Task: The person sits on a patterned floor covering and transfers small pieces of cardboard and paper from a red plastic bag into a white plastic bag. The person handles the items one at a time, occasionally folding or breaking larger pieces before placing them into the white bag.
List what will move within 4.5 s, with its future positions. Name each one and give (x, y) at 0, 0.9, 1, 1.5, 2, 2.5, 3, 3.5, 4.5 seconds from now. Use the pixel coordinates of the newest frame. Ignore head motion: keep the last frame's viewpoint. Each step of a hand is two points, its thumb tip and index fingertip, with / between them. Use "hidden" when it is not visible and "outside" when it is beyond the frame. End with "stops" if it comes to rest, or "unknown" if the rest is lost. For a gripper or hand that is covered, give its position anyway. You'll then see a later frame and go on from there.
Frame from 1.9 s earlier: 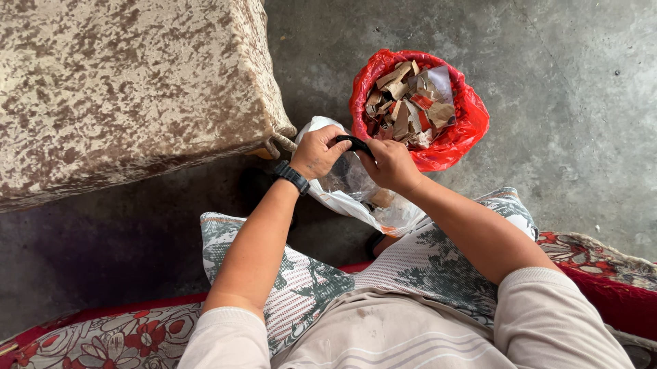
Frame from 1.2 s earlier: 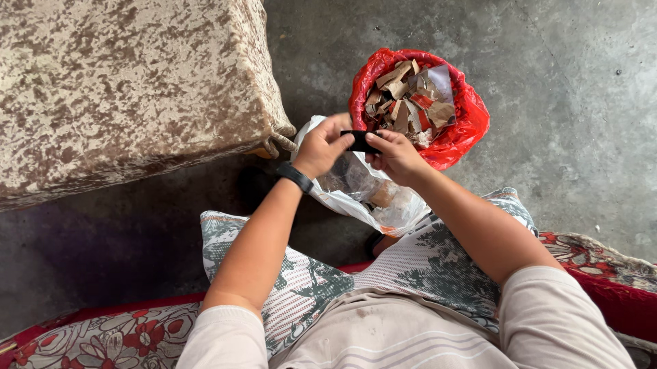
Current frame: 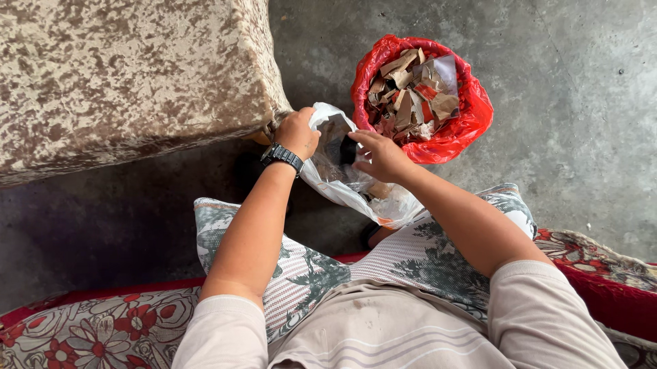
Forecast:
black strip: (348, 151) (329, 153) (327, 153) (317, 155) stops
brown cardboard scrap: (429, 77) (429, 77) (429, 77) (429, 77) (429, 77) (429, 77) (429, 77) (422, 84) (422, 90)
left hand: (317, 133)/(311, 111) (351, 145)/(353, 145) (351, 144)/(352, 144) (319, 129)/(309, 125) (305, 121)/(298, 122) (304, 128)/(296, 130) (312, 122)/(304, 125) stops
right hand: (356, 166)/(350, 135) (367, 137)/(372, 133) (362, 145)/(373, 136) (394, 152)/(396, 151) (385, 170)/(387, 170) (396, 138)/(396, 140) (402, 112)/(415, 90) (416, 107)/(418, 104) (455, 62)/(411, 87)

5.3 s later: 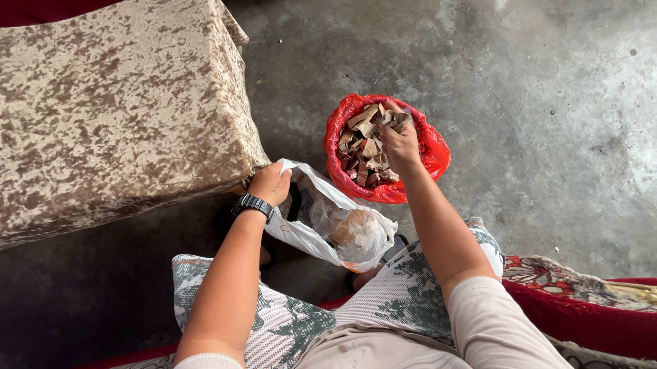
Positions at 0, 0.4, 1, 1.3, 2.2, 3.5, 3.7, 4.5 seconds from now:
brown cardboard scrap: (396, 122) (385, 134) (333, 173) hidden hidden hidden hidden (297, 235)
orange-printed cardboard piece: (392, 139) (392, 139) (392, 139) (392, 139) hidden (401, 143) (388, 154) (343, 180)
left hand: (289, 171)/(282, 174) (290, 169)/(283, 173) (288, 167)/(281, 169) (290, 165)/(284, 166) (288, 182)/(281, 160) (285, 168)/(280, 159) (290, 173)/(285, 162) (289, 186)/(291, 175)
right hand: (380, 121)/(386, 107) (395, 110)/(389, 132) (317, 169)/(321, 186) (305, 178)/(315, 203) (382, 154)/(382, 153) (406, 157)/(404, 155) (403, 162)/(393, 157) (335, 187)/(347, 176)

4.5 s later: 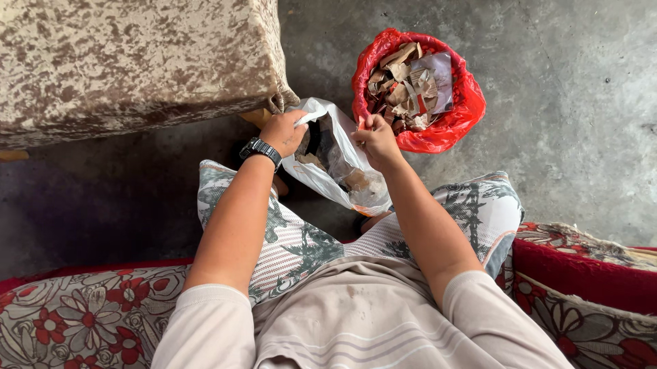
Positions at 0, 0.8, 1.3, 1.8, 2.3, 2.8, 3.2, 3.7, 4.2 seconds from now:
white plastic bag: (335, 162) (337, 164) (343, 158) (342, 158) (351, 166) (359, 168) (353, 167) stops
left hand: (304, 125)/(308, 114) (302, 121)/(303, 111) (293, 119)/(297, 113) (295, 118)/(296, 109) (298, 126)/(297, 119) (308, 127)/(303, 130) (309, 111)/(307, 117) stops
right hand: (352, 133)/(366, 122) (325, 150)/(335, 166) (339, 127)/(346, 135) (340, 200)/(335, 175) (364, 226)/(358, 212) (394, 129)/(402, 126) (433, 107)/(455, 84) (429, 99)/(433, 98) (459, 80)/(447, 71)

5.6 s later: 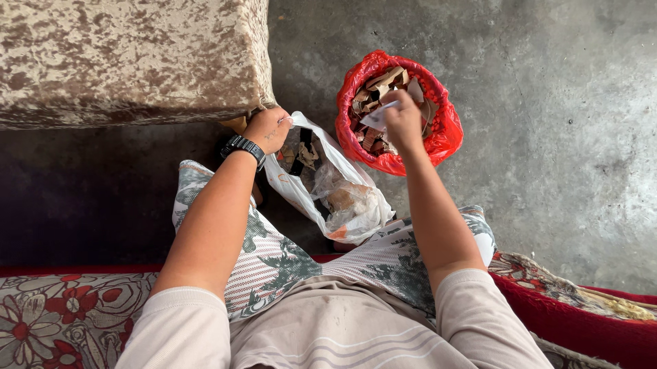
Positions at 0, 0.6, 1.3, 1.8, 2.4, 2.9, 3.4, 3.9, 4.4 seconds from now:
white paper sheet: (379, 116) (351, 136) (315, 161) (296, 175) stops
right hand: (385, 111)/(382, 101) (344, 135)/(338, 130) (304, 178)/(314, 167) (322, 137)/(325, 140) (373, 122)/(380, 95) (374, 127)/(381, 129) (399, 126)/(401, 125) (387, 133)/(402, 104) (371, 144)/(385, 136)

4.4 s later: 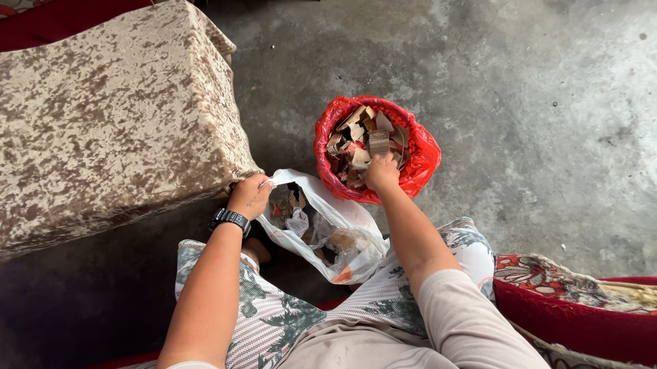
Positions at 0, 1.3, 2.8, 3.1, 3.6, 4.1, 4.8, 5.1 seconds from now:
gray and white cardboard strip: hidden (394, 135) (389, 128) (354, 135) (297, 215) hidden hidden hidden
right hand: (362, 175)/(374, 163) (386, 141)/(385, 132) (378, 129)/(377, 119) (350, 133)/(355, 144) (286, 217)/(303, 234) (290, 228)/(297, 202) (294, 231)/(300, 214) (330, 154)/(335, 159)

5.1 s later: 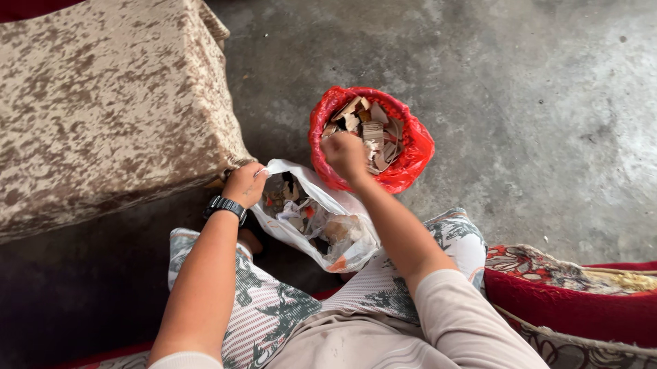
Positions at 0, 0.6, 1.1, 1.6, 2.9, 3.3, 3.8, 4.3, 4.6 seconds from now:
small tan cardboard piece: (351, 144) (351, 144) (353, 145) hidden (363, 130) (329, 160) (289, 195) hidden hidden
right hand: (324, 143)/(327, 148) (344, 169)/(349, 141) (345, 169)/(335, 157) (360, 139)/(361, 134) (368, 113)/(360, 108) (310, 145)/(315, 170) (297, 183)/(287, 190) (312, 180)/(313, 179) (364, 152)/(367, 136)

